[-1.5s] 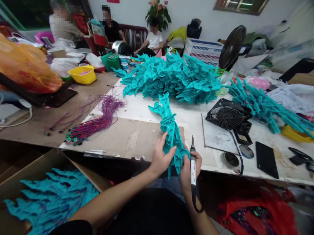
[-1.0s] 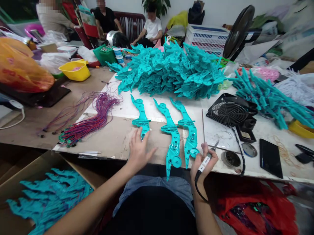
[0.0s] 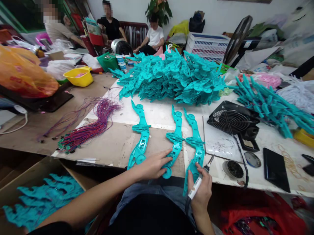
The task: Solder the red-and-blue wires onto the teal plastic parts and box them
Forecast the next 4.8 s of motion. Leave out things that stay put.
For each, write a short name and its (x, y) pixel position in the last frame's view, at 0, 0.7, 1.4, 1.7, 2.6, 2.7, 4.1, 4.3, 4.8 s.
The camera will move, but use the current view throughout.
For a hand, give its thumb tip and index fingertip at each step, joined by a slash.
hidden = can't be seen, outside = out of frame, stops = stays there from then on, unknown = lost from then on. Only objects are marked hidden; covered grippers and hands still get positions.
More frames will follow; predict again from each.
white soldering iron: (199, 181) (187, 154) (190, 157) (190, 157) (167, 140) (162, 141) (165, 142) (172, 141) (154, 125)
teal plastic bow-shaped part: (196, 142) (193, 126) stops
teal plastic bow-shaped part: (176, 138) (179, 128) (182, 127) (181, 127) (177, 125) stops
teal plastic bow-shaped part: (142, 129) (149, 135) (163, 122) stops
teal plastic bow-shaped part: hidden hidden hidden (141, 53) (141, 116) (141, 117) (142, 121) stops
red-and-blue wire: hidden hidden hidden hidden hidden hidden (34, 44) (27, 26) (117, 103)
left hand: (165, 167)/(173, 158) (146, 161)/(151, 146) (148, 73)/(140, 72) (142, 51)/(141, 65) (133, 140)/(135, 132) (130, 138)/(130, 131) (24, 28)/(30, 32) (7, 9)/(37, 25) (107, 109)/(114, 114)
right hand: (189, 169)/(196, 164) (180, 147)/(183, 140) (182, 149)/(186, 143) (182, 149)/(186, 143) (158, 139)/(161, 132) (153, 139)/(156, 133) (156, 139)/(157, 134) (163, 134)/(165, 130) (126, 129)/(146, 111)

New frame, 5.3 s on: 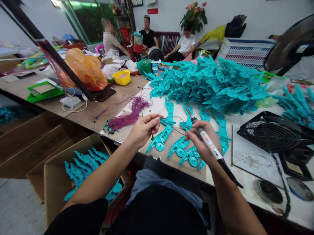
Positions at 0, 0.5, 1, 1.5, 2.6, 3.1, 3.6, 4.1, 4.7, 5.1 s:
white soldering iron: (207, 140) (174, 111) (181, 129) (249, 181) hidden (199, 154) (188, 155) stops
red-and-blue wire: (172, 127) (161, 115) (171, 123) (168, 121) (172, 123) (174, 118) stops
left hand: (162, 117)/(163, 117) (165, 131)/(164, 134) (172, 128)/(167, 133) (159, 134)/(158, 135) (165, 132)/(163, 133) (169, 132)/(168, 132) (166, 135)/(165, 136) stops
right hand: (186, 131)/(193, 127) (172, 109)/(169, 108) (172, 124)/(173, 122) (235, 158)/(232, 152) unknown

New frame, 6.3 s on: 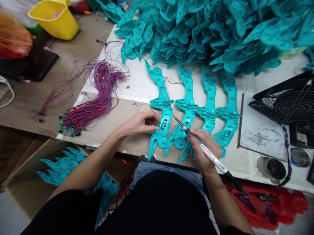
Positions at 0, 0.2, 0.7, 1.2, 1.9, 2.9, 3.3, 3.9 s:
white soldering iron: (205, 150) (207, 151) (206, 152) (206, 152) (198, 150) (196, 152) (195, 153) (220, 146)
left hand: (159, 127)/(159, 124) (152, 127)/(155, 125) (157, 127)/(158, 127) (159, 126)/(158, 128) (164, 118)/(163, 119) stops
right hand: (190, 137)/(188, 130) (192, 138)/(191, 132) (191, 139)/(190, 133) (191, 139)/(190, 133) (183, 136)/(180, 130) (181, 138)/(179, 133) (180, 138)/(178, 134) (207, 129)/(206, 122)

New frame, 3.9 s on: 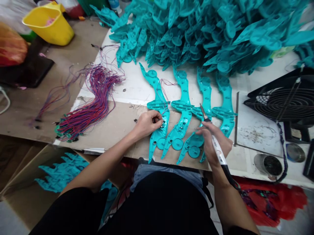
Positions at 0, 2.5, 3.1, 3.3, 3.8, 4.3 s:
white soldering iron: (216, 145) (210, 119) (212, 122) (234, 123) (275, 132) (230, 136)
teal plastic bow-shaped part: (203, 114) (206, 102) (207, 109) (211, 117) stops
red-and-blue wire: (164, 95) (154, 96) stops
red-and-blue wire: hidden (35, 101) outside outside (200, 99) (183, 117)
left hand: (160, 121)/(161, 121) (42, 100)/(30, 100) unknown
right hand: (203, 128)/(202, 121) (198, 114)/(204, 101) (200, 115)/(204, 105) (220, 106)/(227, 94) (231, 114)/(238, 96) (200, 118)/(198, 113)

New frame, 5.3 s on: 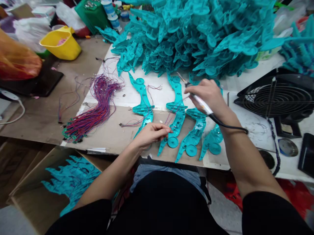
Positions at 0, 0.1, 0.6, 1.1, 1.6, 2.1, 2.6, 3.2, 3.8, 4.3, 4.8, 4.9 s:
white soldering iron: (200, 101) (187, 97) (195, 125) (212, 149) (207, 152) (208, 153) (218, 147) (210, 154) (202, 157) (201, 160) (207, 156) (209, 155)
red-and-blue wire: (173, 110) (173, 108) (179, 104) stops
left hand: (172, 130)/(170, 131) (176, 124)/(173, 127) (180, 121)/(177, 124) (178, 122)/(176, 122) (175, 123)/(176, 123) (175, 123)/(176, 123) (179, 121)/(178, 121) (172, 125)/(171, 126) (170, 127)/(171, 128) stops
right hand: (188, 96)/(184, 94) (180, 93)/(177, 92) (179, 120)/(182, 113) (199, 135)/(195, 131) (193, 138)/(190, 135) (195, 139)/(192, 135) (208, 137)/(204, 127) (196, 145)/(193, 137) (189, 145)/(185, 143) (187, 147)/(184, 143) (193, 144)/(191, 138) (195, 143)/(192, 137)

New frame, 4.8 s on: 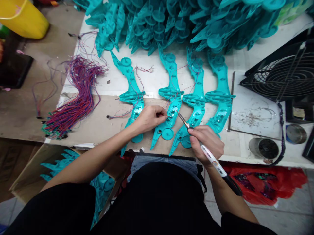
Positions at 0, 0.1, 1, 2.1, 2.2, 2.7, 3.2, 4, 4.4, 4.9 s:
white soldering iron: (205, 150) (207, 149) (207, 121) (205, 119) (202, 118) (190, 121) (178, 125) (278, 120) hidden (187, 86)
teal plastic bow-shaped part: (196, 100) (196, 100) (197, 100) (196, 96) (193, 97) (177, 96) (165, 99) (172, 113) stops
teal plastic bow-shaped part: (171, 93) (171, 93) (172, 94) (132, 91) (129, 91) (136, 91) stops
red-and-blue wire: (175, 86) (175, 86) (176, 86) (141, 81) (137, 80) (147, 89) stops
red-and-blue wire: hidden hidden hidden hidden hidden (47, 84) outside hidden hidden (170, 100)
left hand: (164, 117)/(166, 119) (164, 117)/(166, 119) (177, 117)/(173, 101) (140, 115)/(135, 102) (138, 112)/(130, 98) (39, 92)/(26, 91) outside unknown
right hand: (190, 135)/(187, 130) (192, 135)/(188, 129) (197, 112)/(201, 103) (194, 110)/(198, 100) (192, 111)/(197, 100) (176, 114)/(183, 95) (165, 117)/(170, 105) unknown

